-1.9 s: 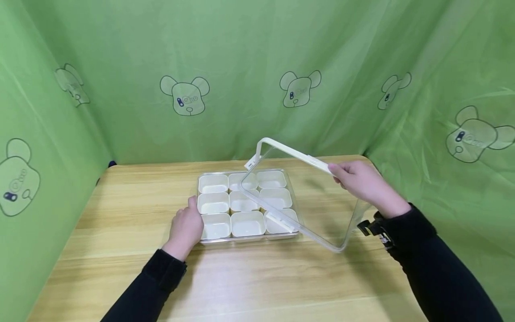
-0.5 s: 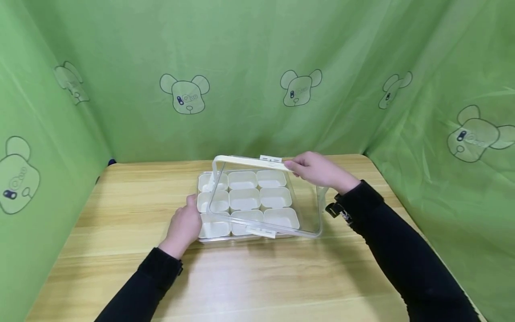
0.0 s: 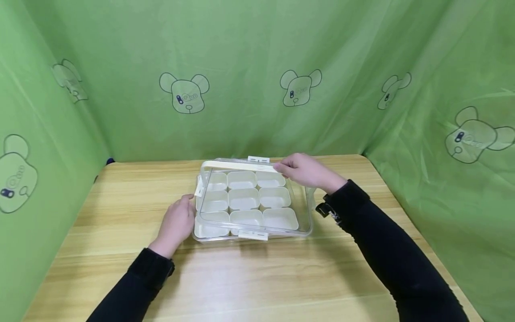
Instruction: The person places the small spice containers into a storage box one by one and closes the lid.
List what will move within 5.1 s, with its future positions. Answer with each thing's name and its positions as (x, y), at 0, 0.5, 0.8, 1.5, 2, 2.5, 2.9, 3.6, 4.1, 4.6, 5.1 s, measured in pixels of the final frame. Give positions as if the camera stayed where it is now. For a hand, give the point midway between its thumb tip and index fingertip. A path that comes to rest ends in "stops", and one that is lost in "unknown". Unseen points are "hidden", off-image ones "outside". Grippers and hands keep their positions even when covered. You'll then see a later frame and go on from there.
left hand: (206, 196) (198, 183) (199, 183) (198, 187) (198, 189) (201, 192) (200, 194) stops
right hand: (294, 172) (286, 172) (283, 171) stops

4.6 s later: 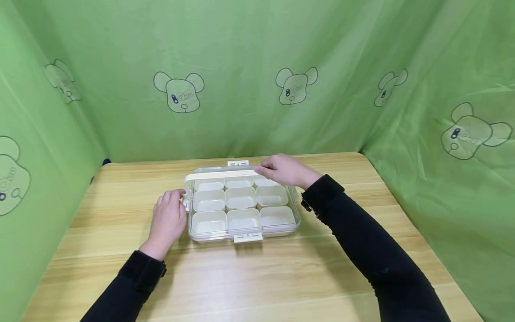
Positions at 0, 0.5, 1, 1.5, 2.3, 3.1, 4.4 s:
right hand: (276, 172) (277, 173) (276, 174) (277, 184) (279, 201) (278, 204) (272, 159)

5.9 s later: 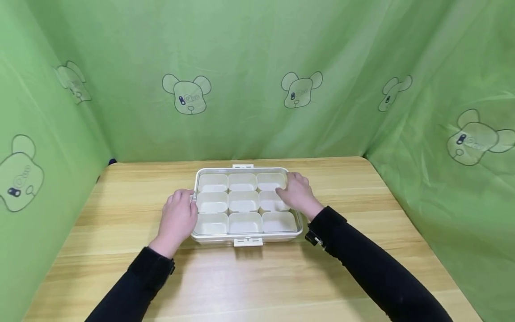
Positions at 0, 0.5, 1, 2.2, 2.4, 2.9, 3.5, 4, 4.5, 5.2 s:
left hand: (207, 195) (209, 193) (208, 193) (207, 195) (207, 195) (213, 212) (215, 227) (211, 215) (210, 197) (219, 182)
right hand: (294, 180) (295, 187) (299, 186) (297, 188) (298, 187) (294, 169) (287, 172) (298, 179) (308, 191) (311, 211)

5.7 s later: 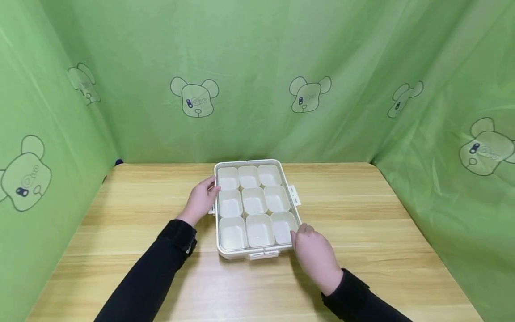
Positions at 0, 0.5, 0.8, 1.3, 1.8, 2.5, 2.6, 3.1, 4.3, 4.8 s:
left hand: (231, 181) (231, 180) (230, 178) (234, 190) (233, 191) (232, 191) (232, 191) (232, 192) (247, 245) (243, 244)
right hand: (310, 233) (307, 236) (308, 227) (297, 186) (296, 186) (295, 187) (295, 187) (294, 187) (286, 165) (288, 167)

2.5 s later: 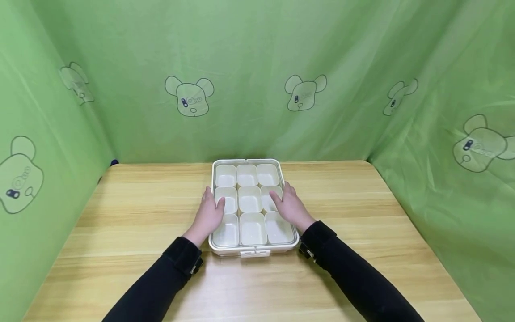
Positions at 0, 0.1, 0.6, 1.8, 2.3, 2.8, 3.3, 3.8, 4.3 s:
left hand: (229, 191) (229, 191) (228, 191) (244, 244) (239, 243) (219, 226) (212, 208) (218, 194) unknown
right hand: (291, 185) (291, 186) (290, 186) (283, 164) (284, 165) (300, 175) (318, 192) (321, 206) unknown

